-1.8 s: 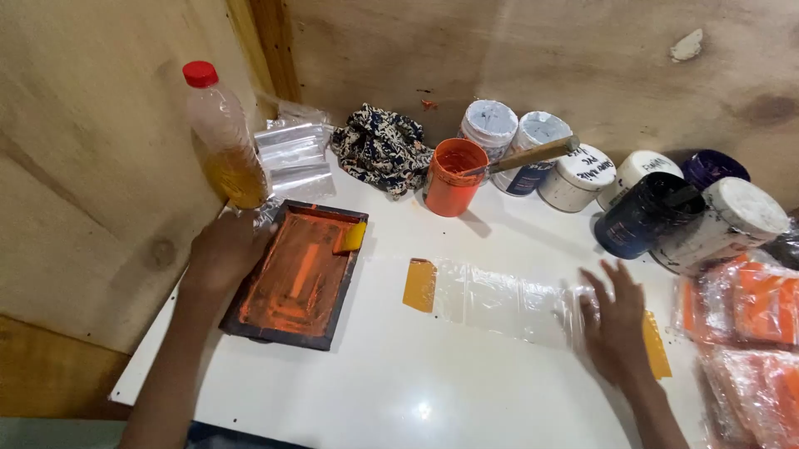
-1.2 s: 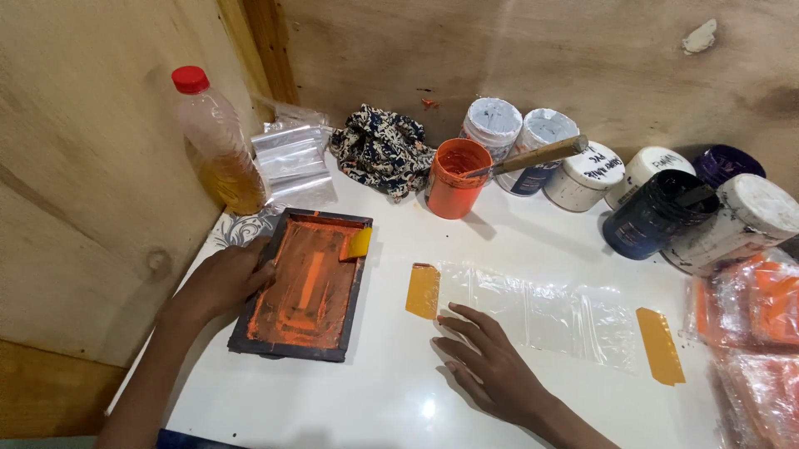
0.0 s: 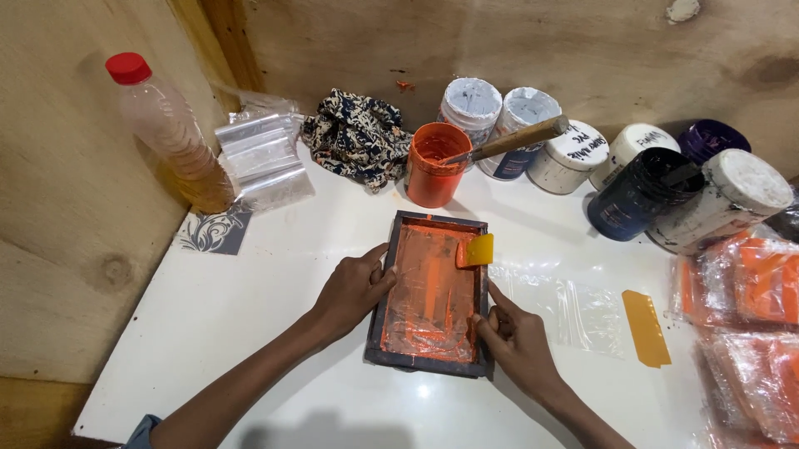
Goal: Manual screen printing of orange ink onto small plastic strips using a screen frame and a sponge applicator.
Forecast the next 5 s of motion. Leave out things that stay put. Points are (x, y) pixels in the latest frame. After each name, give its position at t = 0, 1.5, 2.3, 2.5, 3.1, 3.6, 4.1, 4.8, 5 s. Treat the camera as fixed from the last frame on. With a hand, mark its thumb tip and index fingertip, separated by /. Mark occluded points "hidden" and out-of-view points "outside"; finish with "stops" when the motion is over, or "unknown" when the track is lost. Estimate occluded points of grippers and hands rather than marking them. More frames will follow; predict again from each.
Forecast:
small yellow squeegee applicator: (476, 251) (478, 250) (440, 236) (431, 241) (445, 226) (438, 225) (437, 228) (436, 238) (436, 239)
left hand: (395, 270)/(394, 268) (410, 222)/(420, 205) (409, 228)/(429, 217) stops
right hand: (477, 320)/(488, 276) (485, 247)/(496, 230) (444, 241)/(438, 234) (436, 248)/(431, 244) (457, 232)/(449, 223) (448, 231)/(446, 224) (442, 232)/(440, 229) (447, 243)/(440, 237) (448, 245)/(440, 238)

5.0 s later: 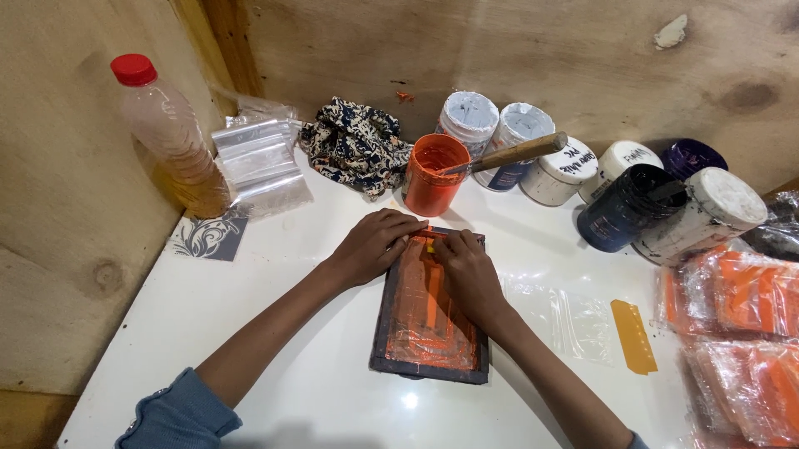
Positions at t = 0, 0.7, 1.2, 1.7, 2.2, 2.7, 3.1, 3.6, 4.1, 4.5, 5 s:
small yellow squeegee applicator: (432, 248) (430, 268) (430, 303) (426, 340) (440, 234) (421, 235) (417, 268) (418, 322) (446, 280) (437, 238) (435, 277)
right hand: (444, 254)/(436, 247) (441, 276)/(434, 269) (445, 309)/(433, 301) (433, 345)/(435, 340) (441, 240)/(440, 231) (425, 240)/(423, 237) (424, 271)/(419, 267) (437, 318)/(421, 313) (452, 284)/(448, 283) (441, 242)/(442, 240) (445, 281)/(440, 277)

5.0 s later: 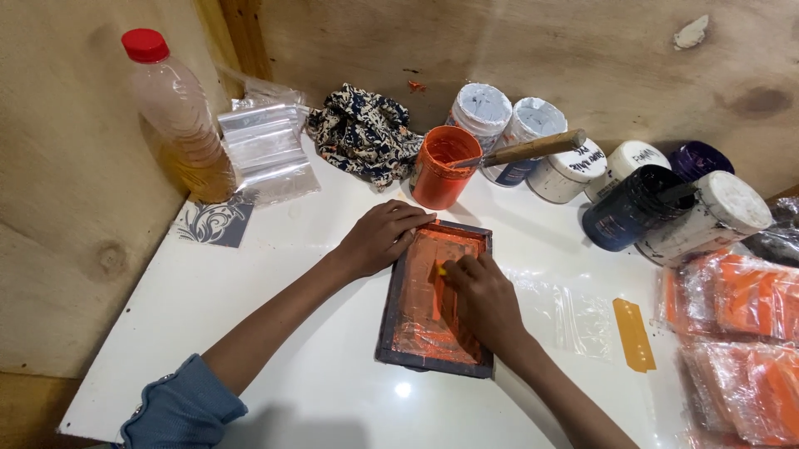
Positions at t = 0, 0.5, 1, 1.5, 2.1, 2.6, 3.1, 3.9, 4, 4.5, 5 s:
small yellow squeegee applicator: (442, 271) (436, 322) (448, 236) (436, 237) (431, 309) (462, 273) (448, 238) (443, 337) (462, 309) (481, 262) (478, 260)
left hand: (410, 229)/(432, 219) (413, 229)/(433, 217) (414, 229)/(433, 219) (413, 229)/(432, 219) (411, 231)/(432, 216) (411, 230)/(432, 220) (412, 230)/(433, 218) (414, 232)/(433, 217) (413, 231)/(434, 216) (402, 219)/(399, 195) (416, 259)/(401, 232)
right hand: (451, 275)/(447, 271) (458, 327)/(442, 317) (453, 242)/(446, 238) (442, 241)/(439, 241) (448, 311)/(438, 303) (472, 281)/(462, 271) (450, 243)/(451, 244) (443, 346)/(437, 336) (470, 311)/(459, 313) (486, 261)/(496, 239) (499, 276)/(493, 251)

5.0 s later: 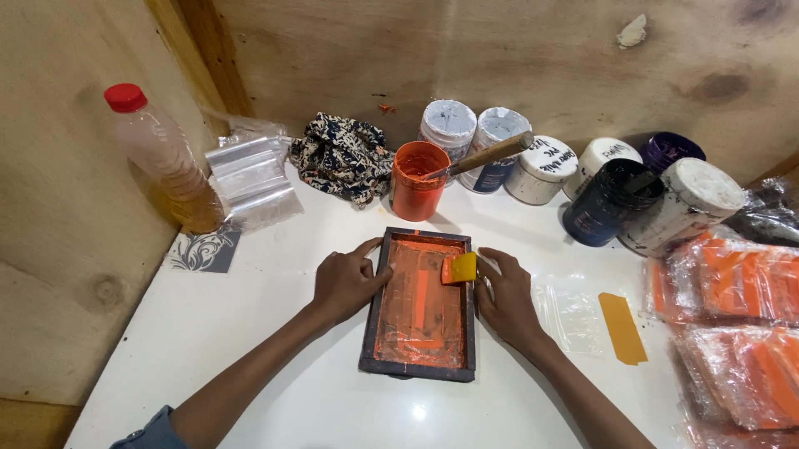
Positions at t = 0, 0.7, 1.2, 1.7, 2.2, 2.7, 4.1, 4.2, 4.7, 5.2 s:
black screen printing frame with orange ink: (421, 303) (418, 303) (419, 303) (419, 303) (419, 304) (418, 303) (332, 256) (332, 257) (338, 258) (417, 296)
clear plastic strip: (558, 313) (558, 313) (558, 313) (558, 313) (558, 313) (558, 313) (512, 304) (509, 304) (506, 306) (558, 312)
left hand: (393, 269)/(381, 245) (387, 267)/(381, 241) (387, 264)/(379, 243) (387, 262)/(378, 244) (387, 262)/(378, 247) (385, 261)/(378, 245) (295, 217)/(297, 212) (295, 216)/(303, 205) (302, 219)/(310, 203) (375, 256)/(367, 236)
right hand: (479, 280)/(472, 256) (470, 284)/(468, 253) (470, 285)/(467, 253) (471, 286)/(467, 253) (470, 285)/(467, 254) (470, 285)/(467, 253) (424, 341)/(403, 315) (424, 340)/(401, 314) (438, 320)/(420, 286) (467, 293)/(472, 262)

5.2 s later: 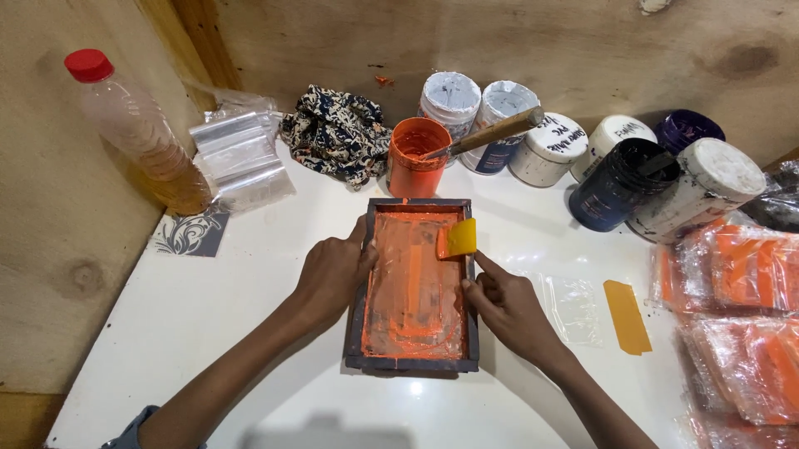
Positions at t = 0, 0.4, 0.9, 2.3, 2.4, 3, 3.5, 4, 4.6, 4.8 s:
black screen printing frame with orange ink: (415, 284) (426, 295) (436, 293) stops
small yellow squeegee applicator: (458, 239) (458, 239) (458, 239) (472, 253) (471, 254) (441, 241) (414, 242) (419, 246) (427, 246) (430, 245)
left hand: (370, 243)/(362, 221) (386, 256)/(376, 223) (402, 250)/(392, 226) (392, 234)/(386, 215) (395, 227)/(394, 208) (396, 234)/(417, 219) stops
right hand: (467, 282)/(472, 249) (472, 290)/(479, 264) (479, 289)/(486, 269) (482, 259)/(493, 252) (482, 254)/(489, 251) (465, 248)/(464, 236) (443, 257)/(432, 245) (444, 261)/(433, 252) (450, 262)/(440, 251) (452, 263)/(442, 251)

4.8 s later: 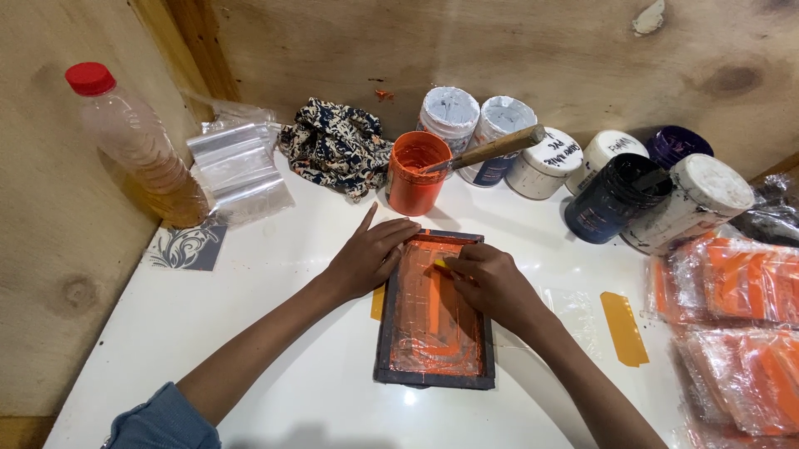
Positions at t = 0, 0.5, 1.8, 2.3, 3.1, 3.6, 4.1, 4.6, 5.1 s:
small yellow squeegee applicator: (441, 263) (437, 250) (447, 239) (442, 241) (472, 249) (463, 246) (456, 246) (442, 245) (447, 236)
right hand: (454, 276)/(444, 265) (452, 260)/(444, 247) (465, 246)/(453, 235) (460, 247)/(450, 236) (479, 254)/(477, 229) (466, 254)/(466, 228) (456, 253)/(455, 228) (445, 250)/(440, 229) (464, 241)/(452, 223)

